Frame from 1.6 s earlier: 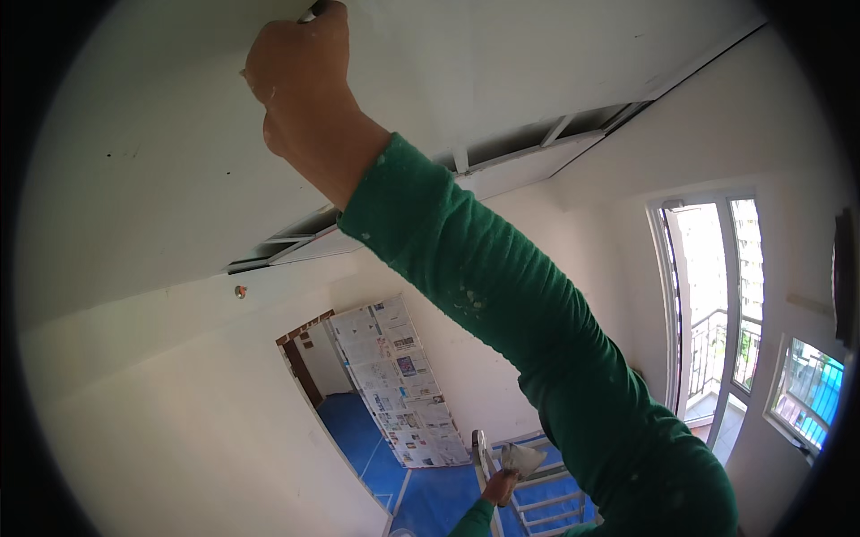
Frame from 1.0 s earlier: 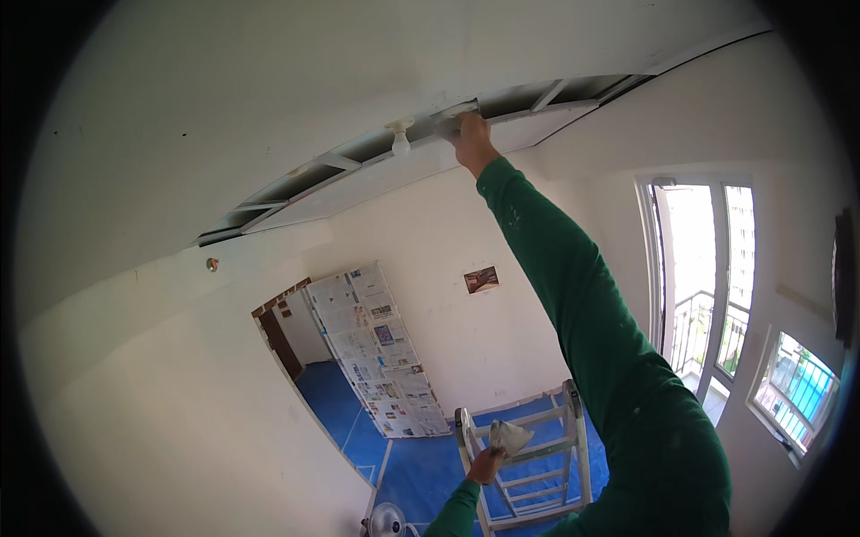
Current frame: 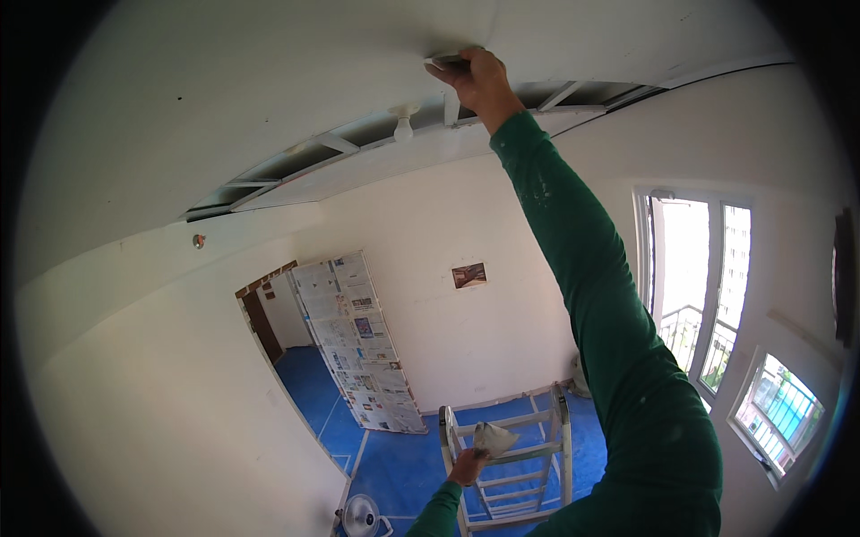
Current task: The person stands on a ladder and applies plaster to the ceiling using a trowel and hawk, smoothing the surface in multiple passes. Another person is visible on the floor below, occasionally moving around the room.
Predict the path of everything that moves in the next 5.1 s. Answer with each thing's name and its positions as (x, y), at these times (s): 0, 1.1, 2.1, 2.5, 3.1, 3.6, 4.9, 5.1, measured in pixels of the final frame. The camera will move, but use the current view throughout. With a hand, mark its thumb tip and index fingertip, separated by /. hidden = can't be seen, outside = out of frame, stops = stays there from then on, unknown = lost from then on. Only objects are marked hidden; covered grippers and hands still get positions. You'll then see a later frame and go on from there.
flat rectangular steel scraper: (447, 60) hidden (557, 391) (562, 418) (538, 392) (539, 415) (513, 234) (489, 183)
wide putty knife with handle: (492, 439) (492, 434) (521, 433) (526, 421) (498, 429) (486, 432) (496, 445) (498, 441)
left hand: (488, 455)/(487, 456) (487, 446)/(486, 446) (505, 452)/(519, 449) (503, 455)/(513, 425) (485, 451)/(501, 448) (473, 449)/(473, 433) (489, 454)/(485, 461) (489, 450)/(485, 458)

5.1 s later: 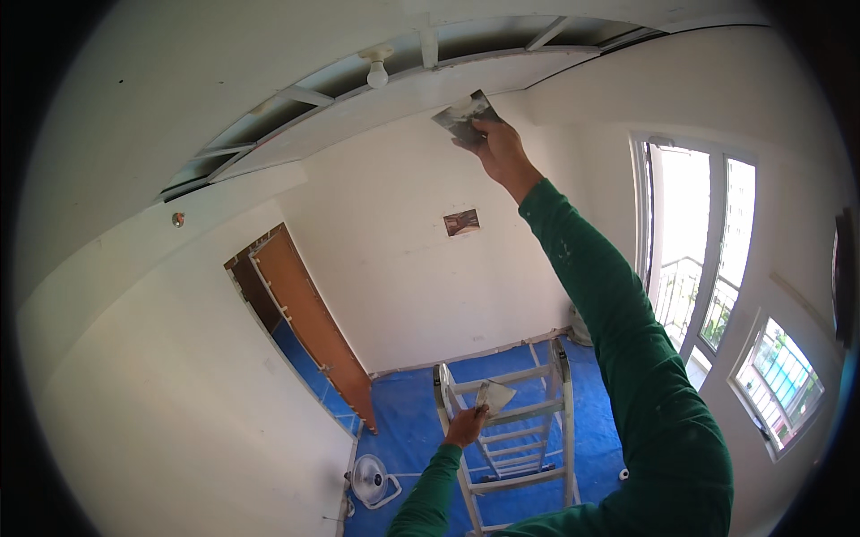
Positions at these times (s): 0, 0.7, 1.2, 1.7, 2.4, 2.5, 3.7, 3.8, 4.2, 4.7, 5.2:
flat rectangular steel scraper: (466, 119) (445, 30) (454, 34) (457, 21) (429, 21) (429, 22) (523, 351) (513, 358) (468, 145) (420, 39) (415, 25)
wide putty knife with handle: (493, 397) (499, 402) (500, 402) (498, 401) (500, 400) (501, 401) (471, 374) (480, 374) (487, 399) stops
left hand: (484, 408)/(481, 416) (492, 416)/(488, 419) (492, 416)/(490, 419) (495, 415)/(488, 424) (495, 415)/(488, 425) (495, 414)/(488, 425) (472, 396)/(472, 380) (471, 392)/(472, 372) (480, 412)/(478, 408) (480, 413)/(478, 410) (482, 411)/(478, 416)
right hand: (477, 119)/(470, 113) (452, 24)/(446, 15) (461, 32)/(455, 24) (467, 16)/(461, 7) (432, 16)/(424, 19) (435, 18)/(426, 19) (538, 349)/(525, 342) (522, 351)/(509, 350) (486, 146)/(472, 140) (426, 34)/(419, 28) (418, 21)/(414, 17)

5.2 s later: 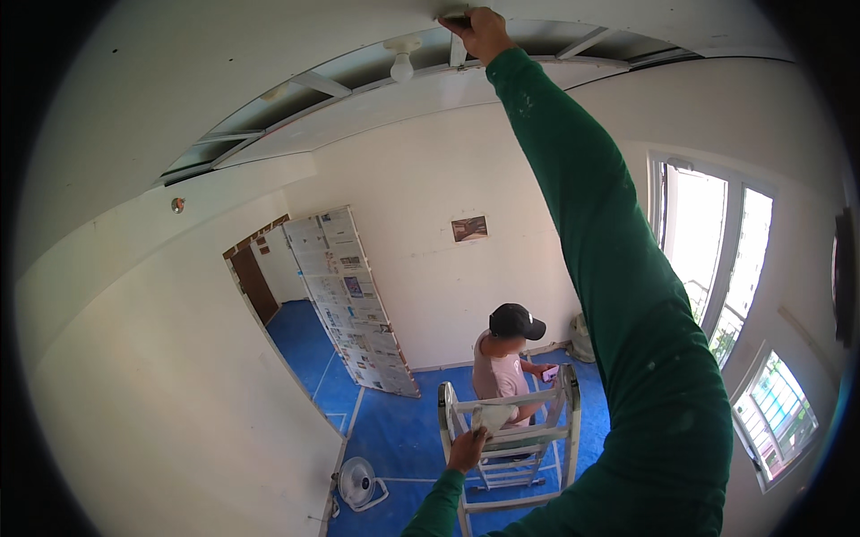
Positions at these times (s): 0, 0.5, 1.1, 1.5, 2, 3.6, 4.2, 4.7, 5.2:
flat rectangular steel scraper: (456, 17) (461, 24) (461, 26) (466, 14) (461, 24) (479, 41) (491, 4) (501, 27) (472, 27)
right hand: (459, 14)/(454, 9) (467, 18)/(461, 15) (467, 16)/(462, 15) (480, 4)/(466, 1) (470, 13)/(457, 13) (490, 32)/(482, 24) outside (512, 23)/(503, 17) (481, 21)/(474, 14)

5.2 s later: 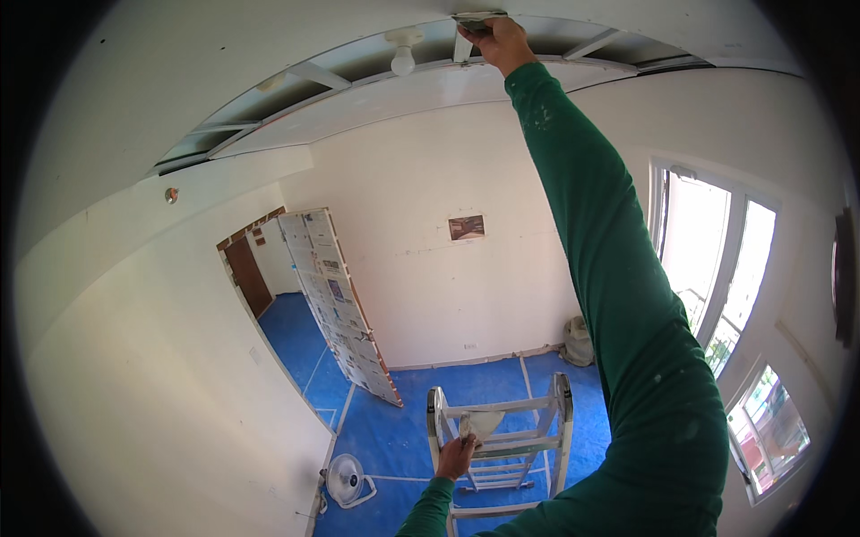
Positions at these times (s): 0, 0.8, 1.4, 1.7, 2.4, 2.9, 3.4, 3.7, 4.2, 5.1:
flat rectangular steel scraper: (477, 21) (480, 144) (471, 344) (486, 353) (476, 369) (500, 124) (475, 24) (468, 18) (481, 28) (479, 31)
wide putty knife with handle: (478, 426) (478, 424) (461, 405) (439, 400) (432, 395) (474, 417) stops
left hand: (474, 439)/(473, 446) (474, 441)/(471, 442) (447, 421)/(467, 421) (425, 417)/(445, 415) (435, 398)/(436, 376) (471, 426)/(478, 429) stops
right hand: (487, 16)/(480, 9) outside (513, 338)/(473, 337) (520, 353)/(480, 358) (501, 357)/(485, 358) (518, 130)/(504, 123) (486, 19)/(478, 12) (483, 8)/(473, 2) (492, 24)/(484, 17) outside

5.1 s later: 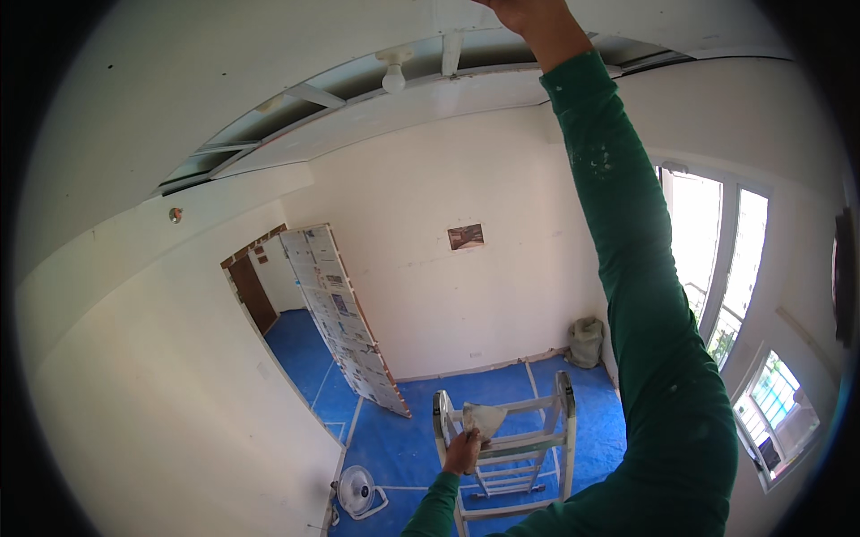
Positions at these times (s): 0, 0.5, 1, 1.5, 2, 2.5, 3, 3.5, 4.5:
flat rectangular steel scraper: (464, 46) (463, 48) (454, 30) (464, 136) (471, 334) (495, 245) (466, 359) (459, 142) (439, 23)
wide putty knife with handle: (482, 420) (482, 421) (484, 420) (482, 419) (455, 394) (461, 403) (422, 371) (487, 419) (484, 420)
left hand: (477, 430)/(484, 434) (477, 431)/(483, 434) (477, 431)/(482, 435) (476, 430)/(483, 433) (440, 412)/(466, 413) (454, 417)/(466, 412) (424, 393)/(426, 381) (482, 429)/(484, 434) (480, 429)/(482, 433)
right hand: outside (472, 40)/(464, 34) (467, 21)/(457, 15) outside (512, 340)/(479, 326) (509, 263)/(492, 243) (481, 348)/(470, 351) (476, 148)/(464, 140) (454, 15)/(446, 11)

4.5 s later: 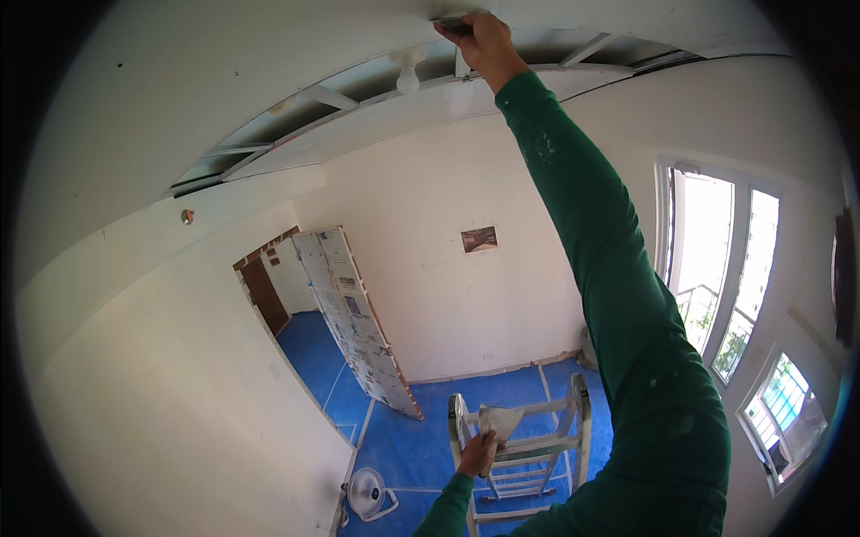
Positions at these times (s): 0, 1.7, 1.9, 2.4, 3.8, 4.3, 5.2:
flat rectangular steel scraper: (453, 24) (474, 45) (471, 40) outside (508, 109) (468, 42) outside
right hand: (467, 16)/(459, 12) (483, 41)/(476, 33) (482, 30)/(475, 24) outside (514, 115)/(506, 108) (480, 36)/(471, 30) outside

